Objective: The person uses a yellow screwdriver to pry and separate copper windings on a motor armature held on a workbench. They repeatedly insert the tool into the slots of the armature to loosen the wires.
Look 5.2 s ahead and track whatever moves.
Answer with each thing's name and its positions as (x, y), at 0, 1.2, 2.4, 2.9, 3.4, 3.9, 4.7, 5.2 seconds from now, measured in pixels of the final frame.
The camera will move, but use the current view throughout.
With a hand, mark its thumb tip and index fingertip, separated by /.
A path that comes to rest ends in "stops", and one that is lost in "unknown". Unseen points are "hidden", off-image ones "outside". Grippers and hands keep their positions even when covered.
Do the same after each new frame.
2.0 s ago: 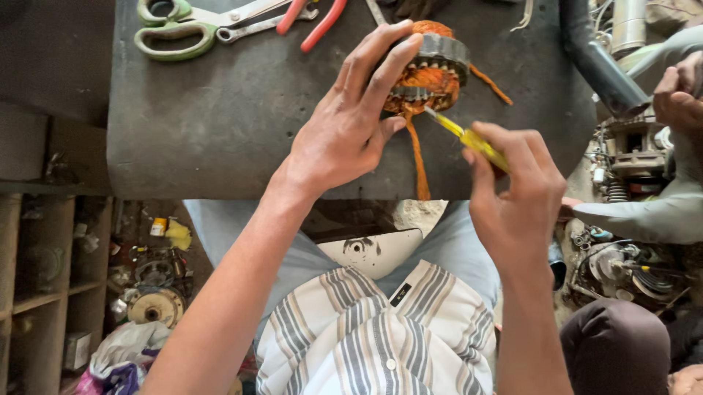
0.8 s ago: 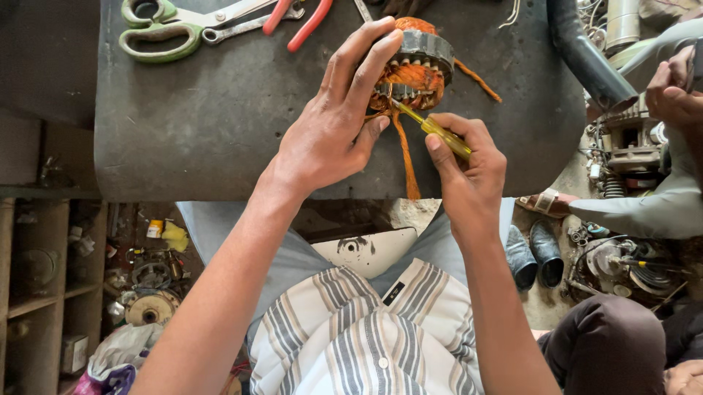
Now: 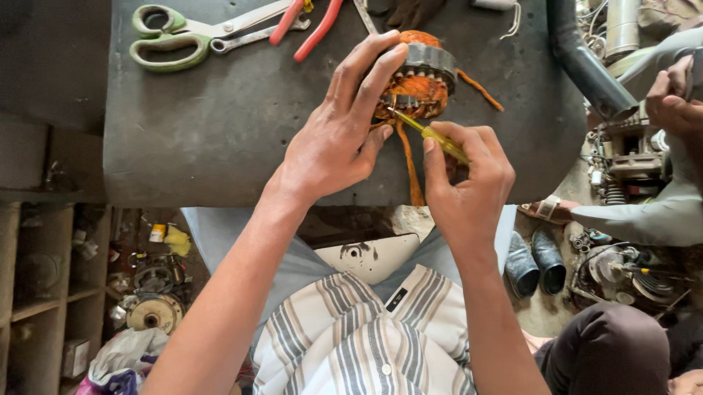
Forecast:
yellow screwdriver: (431, 135) (418, 151) (440, 136) (429, 131) (432, 133) stops
left hand: (377, 133)/(395, 57) (355, 127)/(391, 53) (379, 135)/(397, 57) (381, 131)/(398, 53) (380, 133)/(396, 55) (378, 134)/(396, 53) (370, 110)/(395, 53) (371, 106)/(396, 52)
right hand: (430, 140)/(438, 126) (423, 159)/(426, 141) (443, 143)/(450, 125) (431, 136)/(439, 122) (434, 140)/(440, 127) (437, 137)/(444, 123) stops

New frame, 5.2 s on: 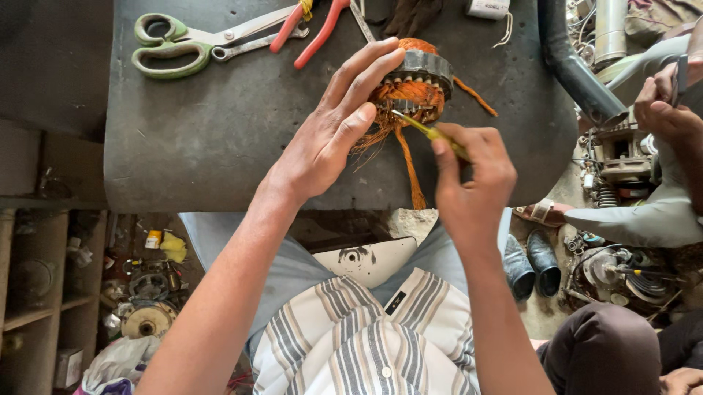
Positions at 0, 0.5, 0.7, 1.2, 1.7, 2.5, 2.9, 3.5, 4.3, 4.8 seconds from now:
yellow screwdriver: (433, 134) (435, 137) (411, 149) (409, 151) (426, 167) outside (359, 5) (356, 7) (354, 13) (365, 12)
motor armature with copper windings: (412, 82) (411, 83) (410, 83) (405, 84) (401, 86) (378, 81) (379, 85) (379, 85) (379, 88) (385, 86)
left hand: (371, 111)/(395, 58) (368, 109)/(393, 60) (368, 108)/(393, 58) (361, 109)/(389, 60) (373, 137)/(390, 55) (379, 144)/(373, 117) (372, 136)/(360, 143) (366, 167)/(354, 136) (334, 158)/(342, 182) (399, 127)/(361, 47)
right hand: (438, 139)/(443, 127) (440, 142)/(443, 128) (421, 155)/(420, 143) (419, 160)/(417, 144) (431, 174)/(438, 164) outside/(379, 25) (366, 4)/(380, 28) (366, 6)/(371, 16) (369, 17)/(375, 24) (380, 2)/(374, 17)

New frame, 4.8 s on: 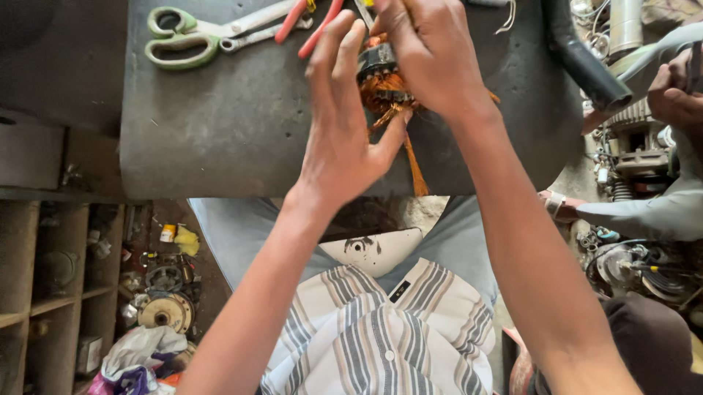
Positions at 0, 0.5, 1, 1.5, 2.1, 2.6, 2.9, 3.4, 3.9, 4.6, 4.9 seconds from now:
yellow screwdriver: (371, 4) (491, 147) (433, 128) (429, 125) (428, 124) (431, 125) (438, 132) (437, 135) (425, 127) stops
motor armature with copper windings: (390, 77) (410, 74) stops
left hand: (404, 118)/(366, 38) (411, 136)/(382, 47) (410, 140)/(378, 47) (408, 140)/(372, 50) stops
right hand: outside/(380, 10) (483, 154)/(502, 137) (430, 133)/(440, 120) (427, 132)/(434, 116) (426, 127)/(435, 116) (433, 129)/(439, 122) (439, 134)/(443, 126) (440, 138)/(446, 130) (425, 130)/(433, 120) (427, 132)/(435, 118) (430, 124)/(438, 115)

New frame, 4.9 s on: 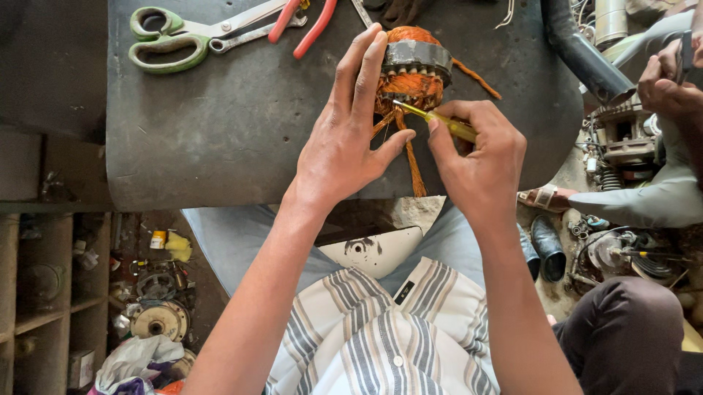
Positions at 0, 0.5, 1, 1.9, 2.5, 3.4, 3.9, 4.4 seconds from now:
yellow screwdriver: (435, 121) (436, 121) (441, 125) (434, 155) (417, 146) (430, 173) (439, 122) (435, 120)
left hand: (411, 137)/(373, 40) (411, 138)/(373, 39) (414, 139)/(377, 41) (386, 154)/(379, 40) (371, 144)/(381, 41) (395, 122)/(385, 54) (388, 113)/(368, 40) (386, 112)/(369, 42)
right hand: (435, 119)/(442, 110) (443, 124)/(444, 118) (452, 122)/(452, 116) (443, 156)/(443, 145) (425, 154)/(424, 133) (441, 181)/(438, 167) (442, 130)/(449, 112) (439, 127)/(444, 115)

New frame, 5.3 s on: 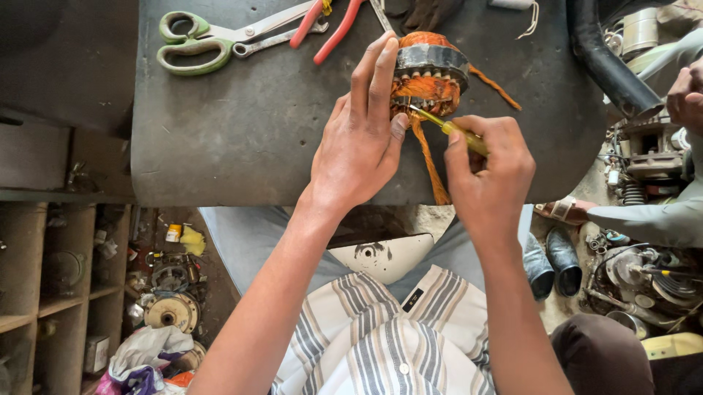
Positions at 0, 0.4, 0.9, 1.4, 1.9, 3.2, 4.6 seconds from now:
yellow screwdriver: (449, 129) (449, 139) (453, 131) (446, 130) (449, 131) (441, 148) (447, 128)
left hand: (398, 119)/(383, 49) (399, 122)/(382, 49) (401, 125)/(383, 51) (397, 125)/(380, 51) (397, 125)/(381, 49) (411, 158)/(403, 42) (397, 126)/(394, 50)
right hand: (456, 133)/(461, 123) (460, 142)/(457, 136) (459, 140)/(464, 124) (450, 141)/(455, 123) (460, 135)/(454, 129) (453, 154)/(452, 142) (445, 131)/(450, 114)

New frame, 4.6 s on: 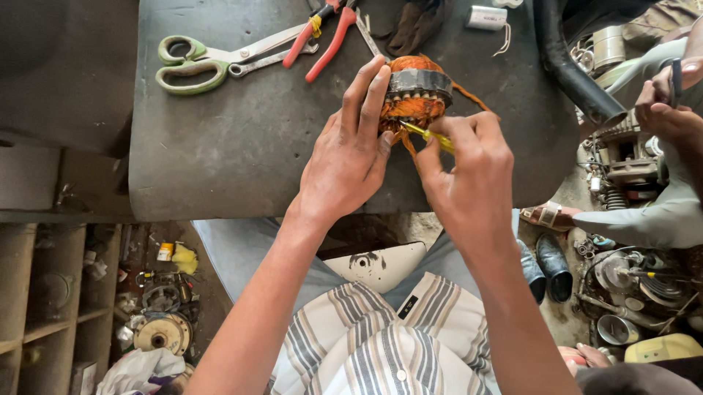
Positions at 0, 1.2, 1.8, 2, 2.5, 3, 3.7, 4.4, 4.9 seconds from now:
yellow screwdriver: (433, 137) (430, 140) (430, 149) (419, 168) (435, 138) (410, 174) (435, 129) (431, 137) (437, 138)
left hand: (386, 137)/(381, 67) (385, 136)/(372, 73) (385, 153)/(378, 71) (383, 146)/(376, 70) (387, 139)/(377, 68) (387, 137)/(368, 70) (381, 137)/(360, 81) (384, 141)/(370, 80) (382, 140)/(363, 82)
right hand: (431, 140)/(435, 124) (431, 140)/(440, 136) (429, 150)/(439, 143) (417, 171)/(423, 161) (435, 142)/(444, 132) (403, 177)/(408, 165) (432, 132)/(439, 124) (424, 135)/(434, 126) (433, 131)/(439, 136)

